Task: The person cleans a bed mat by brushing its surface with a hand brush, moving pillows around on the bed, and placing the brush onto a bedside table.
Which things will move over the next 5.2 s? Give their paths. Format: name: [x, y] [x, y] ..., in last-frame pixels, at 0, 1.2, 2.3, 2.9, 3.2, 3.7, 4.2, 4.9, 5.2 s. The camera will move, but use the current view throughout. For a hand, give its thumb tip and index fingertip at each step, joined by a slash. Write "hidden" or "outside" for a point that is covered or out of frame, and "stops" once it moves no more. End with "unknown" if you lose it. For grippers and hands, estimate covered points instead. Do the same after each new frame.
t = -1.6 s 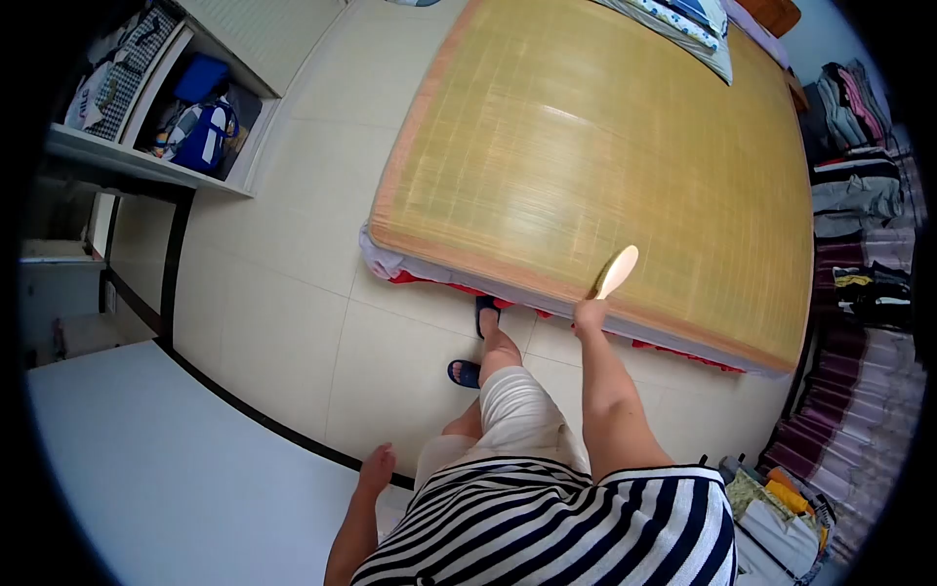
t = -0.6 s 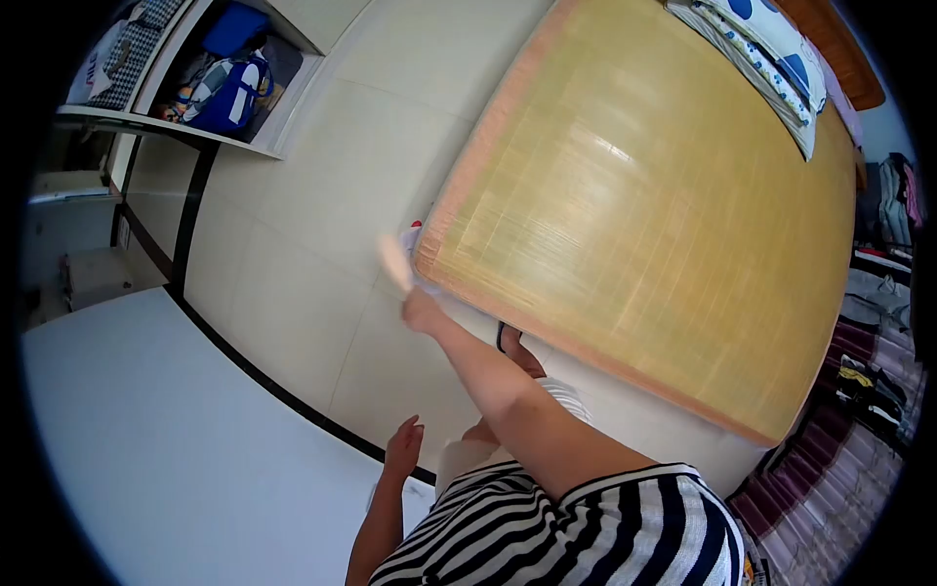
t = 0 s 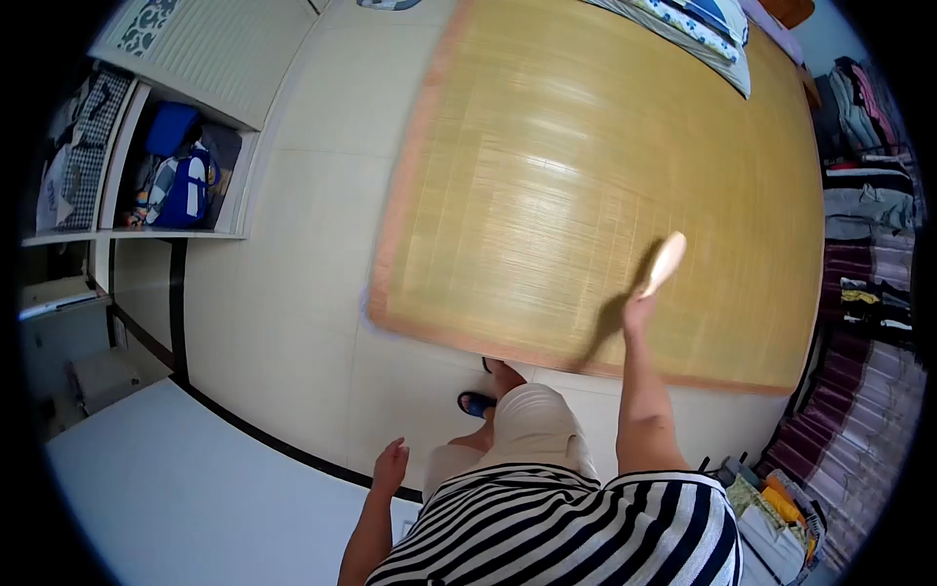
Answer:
wooden hand brush: [665, 264] [588, 284] [633, 225] [407, 126] [651, 161] [466, 117] [582, 94] [354, 111] [440, 90]
left hand: [407, 450]/[401, 440] [369, 438]/[366, 428] [371, 393]/[370, 383] [375, 408]/[372, 399] [384, 388]/[382, 378] [385, 404]/[382, 396] [384, 398]/[380, 391] [391, 407]/[387, 400] [395, 415]/[391, 409]
right hand: [637, 290]/[639, 295] [549, 312]/[556, 315] [611, 237]/[608, 250] [418, 160]/[425, 170] [629, 177]/[629, 189] [462, 148]/[468, 154] [569, 119]/[591, 112] [387, 122]/[378, 108] [453, 116]/[456, 101]

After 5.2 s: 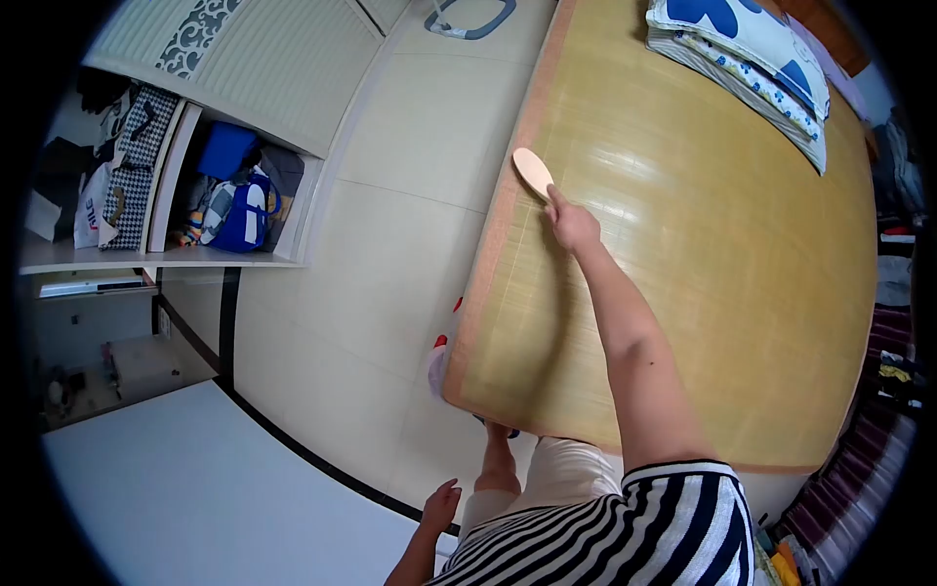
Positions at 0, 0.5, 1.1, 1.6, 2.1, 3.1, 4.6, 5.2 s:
wooden hand brush: [534, 174] [430, 393] [451, 370] [428, 351] [402, 356] [509, 170] [696, 79] [517, 23]
left hand: [459, 491]/[455, 482] [446, 490]/[442, 479] [429, 496]/[425, 485] [362, 484]/[362, 474] [332, 473]/[334, 469] [282, 251]/[288, 243] [411, 50]/[412, 54] [427, 42]/[429, 46]
right hand: [548, 209]/[550, 188] [465, 399]/[452, 382] [481, 406]/[474, 378] [437, 390]/[446, 365] [408, 395]/[422, 374] [482, 202]/[512, 201] [677, 85]/[691, 91] [525, 47]/[531, 39]

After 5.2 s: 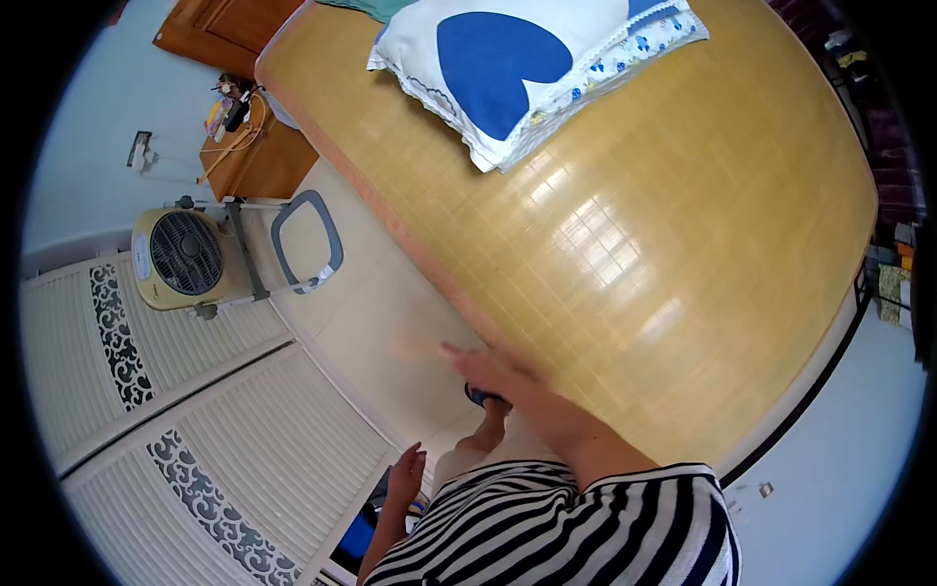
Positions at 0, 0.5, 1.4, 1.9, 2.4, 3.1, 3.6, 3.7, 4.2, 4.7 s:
wooden hand brush: [420, 347] [646, 219] [456, 245] [318, 228] [367, 141] [335, 34] [277, 57] [291, 27] [247, 76] [311, 70]
left hand: [421, 457]/[418, 446] [423, 453]/[420, 442] [355, 430]/[354, 420] [292, 397]/[293, 390] [291, 387]/[297, 385] [224, 238]/[231, 238] [229, 228]/[235, 230] [227, 218]/[234, 220] [228, 231]/[234, 236] [228, 204]/[234, 206]
right hand: [463, 364]/[449, 342] [635, 259]/[653, 242] [456, 287]/[471, 278] [331, 264]/[345, 258] [352, 175]/[370, 176] [330, 54]/[342, 53] [283, 68]/[290, 65] [293, 41]/[302, 39] [263, 71]/[269, 70] [315, 82]/[328, 80]

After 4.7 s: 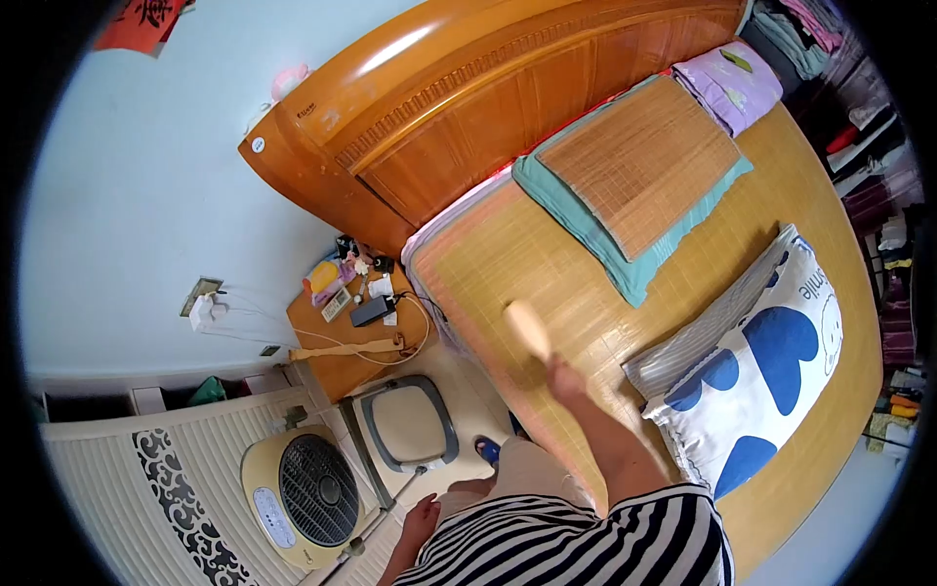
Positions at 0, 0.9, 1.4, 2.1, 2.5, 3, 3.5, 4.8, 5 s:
wooden hand brush: [530, 331] [485, 384] [396, 196] [296, 182] [321, 176] [454, 98] [471, 91] [312, 172] [310, 157]
left hand: [438, 506]/[434, 496] [382, 438]/[385, 424] [363, 417]/[369, 406] [358, 428]/[361, 422] [367, 419]/[369, 413] [367, 415]/[367, 408] [367, 426]/[368, 420] [366, 444]/[367, 436] [369, 442]/[370, 434]
right hand: [548, 367]/[556, 362] [514, 411]/[523, 400] [407, 257]/[420, 251] [331, 220]/[341, 209] [350, 212]/[359, 207] [438, 148]/[446, 151] [440, 126]/[439, 138] [327, 209]/[340, 202] [323, 219]/[335, 212]

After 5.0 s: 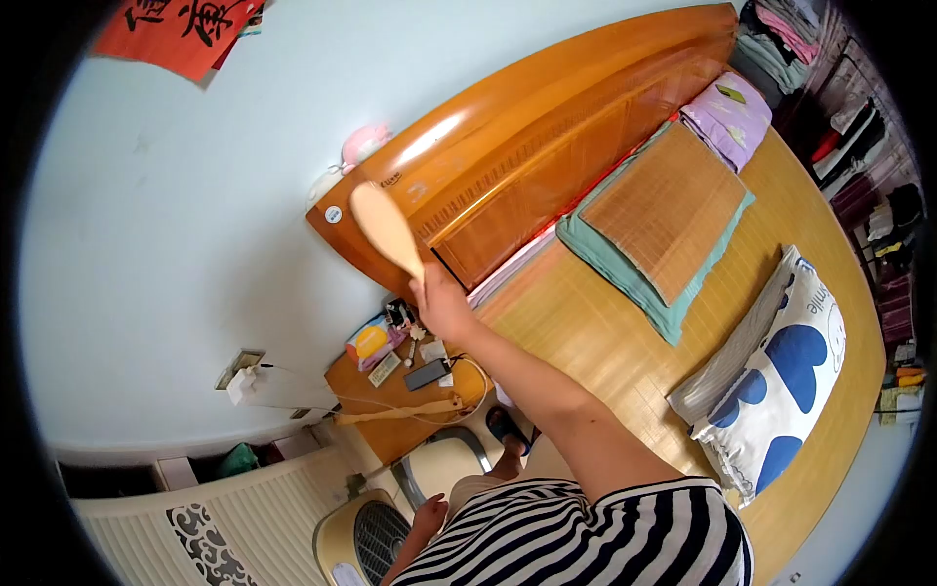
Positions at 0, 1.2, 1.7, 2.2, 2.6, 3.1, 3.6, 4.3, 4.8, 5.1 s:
wooden hand brush: [388, 231] [594, 320] [709, 346] [601, 468] [644, 465] [685, 484] outside [725, 518] [739, 511] [743, 503]
left hand: [446, 503]/[443, 495] [470, 466]/[466, 459] [489, 453]/[486, 444] [460, 451]/[460, 447] [456, 453]/[454, 453] [521, 476]/[520, 465] [628, 519]/[628, 507] [600, 461]/[598, 451] [641, 455]/[635, 446] [683, 457]/[676, 445]
right hand: [411, 299]/[421, 290] [595, 369]/[598, 365] [686, 367]/[686, 373] [585, 501]/[590, 498] [614, 486]/[619, 489] [659, 499]/[656, 502] outside [694, 521]/[690, 524] [707, 517]/[706, 519] [712, 517]/[711, 516]

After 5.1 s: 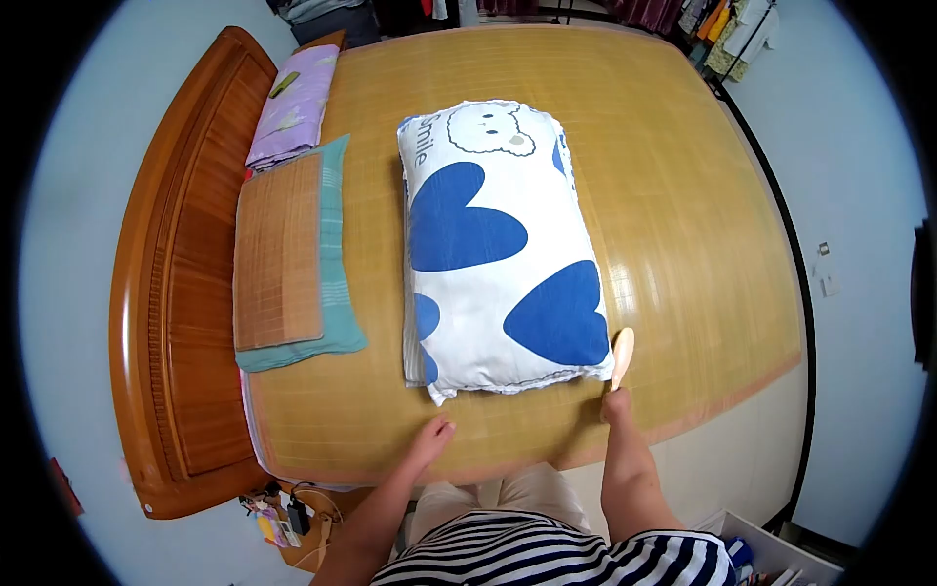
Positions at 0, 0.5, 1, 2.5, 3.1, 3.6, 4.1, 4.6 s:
white pillow with blue hearts: [501, 249] [501, 249] [496, 246] [409, 317] [393, 352] [267, 333] [235, 282] [243, 274]
folded white blanket with colorful print: hidden hidden hidden [537, 289] [528, 292] [528, 292] [528, 292] [405, 339]
folded gray striped blanket: [411, 337] [411, 337] [408, 330] [325, 357] [396, 290] stops
left hand: [454, 427]/[448, 416] [449, 383]/[447, 381] [441, 372]/[412, 357] [332, 443]/[352, 439] [342, 447]/[352, 435] [254, 425]/[249, 411] [234, 357]/[239, 354] [344, 424]/[359, 422]
right hand: [609, 396]/[610, 394] [607, 381]/[614, 387] [593, 298]/[585, 302] [483, 415]/[485, 419] [478, 311]/[492, 302] [258, 230]/[260, 227] [264, 279]/[268, 264] [511, 331]/[521, 322]

